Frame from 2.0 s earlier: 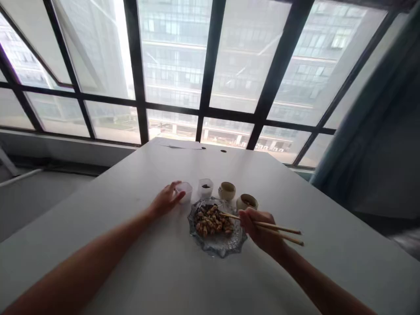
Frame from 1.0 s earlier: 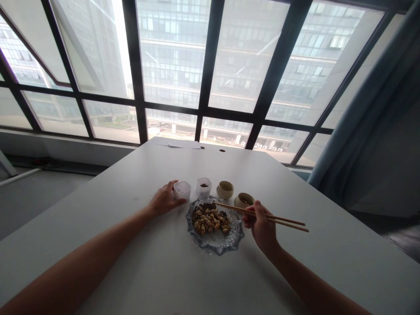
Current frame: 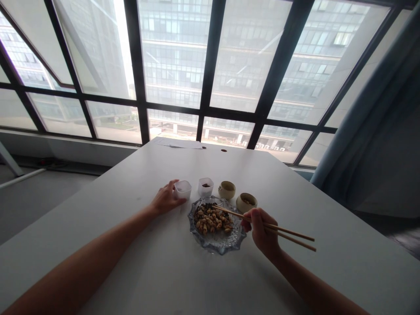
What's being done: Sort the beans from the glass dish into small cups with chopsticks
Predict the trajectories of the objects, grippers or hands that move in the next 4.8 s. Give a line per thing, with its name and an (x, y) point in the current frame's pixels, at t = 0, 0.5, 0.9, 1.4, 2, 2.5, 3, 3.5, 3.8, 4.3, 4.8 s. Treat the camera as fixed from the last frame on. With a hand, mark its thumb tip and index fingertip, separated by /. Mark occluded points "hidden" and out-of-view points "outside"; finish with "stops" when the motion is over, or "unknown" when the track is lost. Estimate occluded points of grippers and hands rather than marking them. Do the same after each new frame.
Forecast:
pair of wooden chopsticks: (262, 225) (265, 214) (264, 214) (237, 180) (208, 189) (213, 185) (235, 177) (244, 205) (257, 198) (254, 199) (256, 195)
left hand: (185, 200)/(179, 181) (184, 198)/(190, 183) (182, 199)/(192, 186) (185, 200)/(192, 184) (186, 202)/(193, 187) (185, 201)/(193, 186) (186, 197)/(186, 179) stops
right hand: (253, 209)/(246, 218) (261, 199)/(253, 208) (260, 199)/(251, 209) (228, 169)/(225, 180) (194, 184)/(203, 194) (199, 177)/(205, 190) (227, 167)/(227, 178) (229, 197)/(233, 212) (243, 187)/(241, 200) (238, 189)/(238, 202) (251, 180)/(248, 193)

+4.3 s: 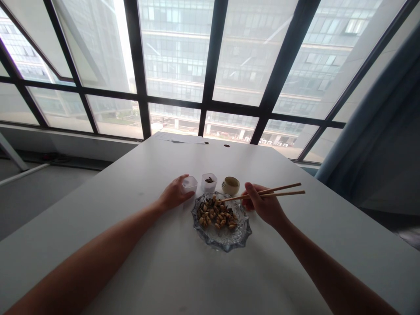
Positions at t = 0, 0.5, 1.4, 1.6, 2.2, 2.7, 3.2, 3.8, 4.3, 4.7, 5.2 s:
pair of wooden chopsticks: (261, 195) (263, 190) (270, 189) (278, 186) (303, 184) (304, 190) (305, 185) (265, 193) (266, 196) (259, 197) (258, 202)
left hand: (192, 192)/(189, 176) (193, 193)/(190, 176) (190, 191)/(187, 174) (191, 190)/(183, 170) (249, 204)/(251, 184) (250, 210)/(253, 190) (248, 206)/(250, 186) (188, 177)/(185, 171) (192, 188)/(188, 175) stops
right hand: (244, 185)/(243, 198) (258, 175)/(254, 189) (262, 175)/(256, 189) (272, 170)/(266, 183) (300, 169)/(295, 182) (299, 174)/(295, 188) (304, 168)/(289, 184) (253, 182)/(250, 196) (252, 184)/(251, 200) (245, 185)/(246, 202) (239, 192)/(242, 208)

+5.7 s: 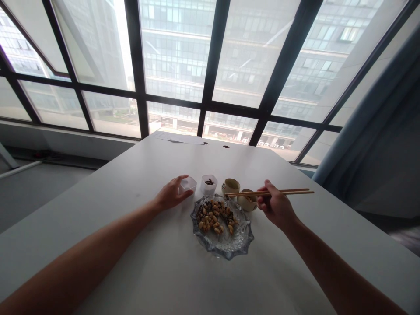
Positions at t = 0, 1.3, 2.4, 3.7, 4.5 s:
pair of wooden chopsticks: (268, 193) (285, 219) (258, 182) (264, 200) (265, 205)
left hand: (192, 191)/(188, 177) (191, 194)/(186, 171) (214, 190)/(217, 168) (192, 195)/(187, 177) (191, 195)/(188, 177)
right hand: (264, 177)/(263, 190) (264, 200)/(257, 208) (247, 170)/(240, 182) (247, 193)/(248, 208) (244, 201)/(251, 217)

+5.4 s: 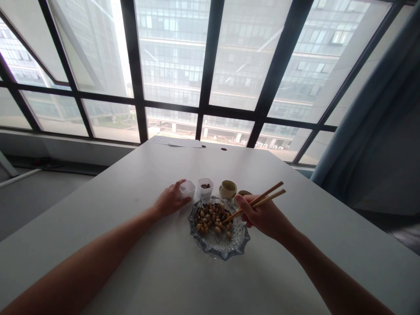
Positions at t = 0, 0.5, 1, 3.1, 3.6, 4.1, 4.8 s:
pair of wooden chopsticks: (253, 205) (253, 205) (256, 205) (261, 210) (251, 188) (264, 204) (251, 210)
right hand: (235, 198)/(242, 216) (233, 200)/(241, 216) (236, 201)/(242, 216) (239, 196)/(233, 206) (238, 178)/(234, 195) (248, 194)/(248, 211) (241, 198)/(235, 210)

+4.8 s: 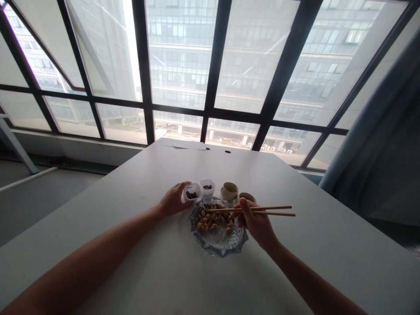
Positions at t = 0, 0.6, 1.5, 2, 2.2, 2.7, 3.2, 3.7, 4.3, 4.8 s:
pair of wooden chopsticks: (250, 211) (262, 207) (270, 220) (257, 251) (259, 253) (267, 248) (279, 250) (269, 239) (265, 238) (266, 224)
left hand: (192, 201)/(191, 183) (193, 202)/(192, 183) (194, 202)/(192, 183) (193, 202)/(191, 183) (192, 202)/(190, 183) (190, 203)/(188, 185) (188, 204)/(185, 186) (189, 204)/(185, 187) (189, 204)/(185, 187) (187, 200)/(182, 182)
right hand: (240, 198)/(235, 210) (257, 194)/(250, 204) (261, 205)/(252, 212) (265, 264)/(251, 253) (263, 262)/(251, 252) (265, 251)/(253, 244) (264, 235)/(254, 238) (266, 226)/(263, 243) (257, 228)/(255, 240) (269, 213)/(263, 224)

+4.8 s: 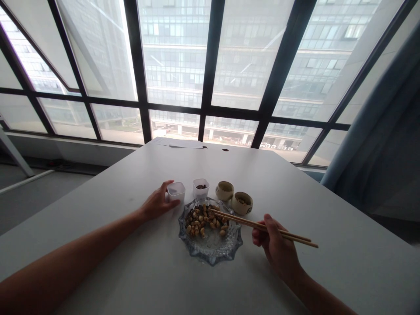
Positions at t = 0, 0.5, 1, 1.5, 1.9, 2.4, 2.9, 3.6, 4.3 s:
pair of wooden chopsticks: (262, 227) (266, 236) (257, 215) (262, 211) (244, 229) (239, 228) (241, 230) (250, 204) (249, 215)
left hand: (179, 201)/(174, 182) (204, 193)/(199, 172) (200, 193)/(206, 172) (204, 190)/(203, 170) (197, 186)/(194, 174) (182, 195)/(178, 181) (183, 195)/(178, 180) (183, 196)/(179, 181) (182, 200)/(179, 181)
right hand: (266, 214)/(259, 226) (265, 225)/(258, 235) (252, 207)/(248, 214) (254, 194)/(253, 214) (224, 222)/(234, 236) (223, 217)/(226, 234) (223, 221)/(228, 233) (249, 190)/(250, 201) (249, 202)/(249, 215)

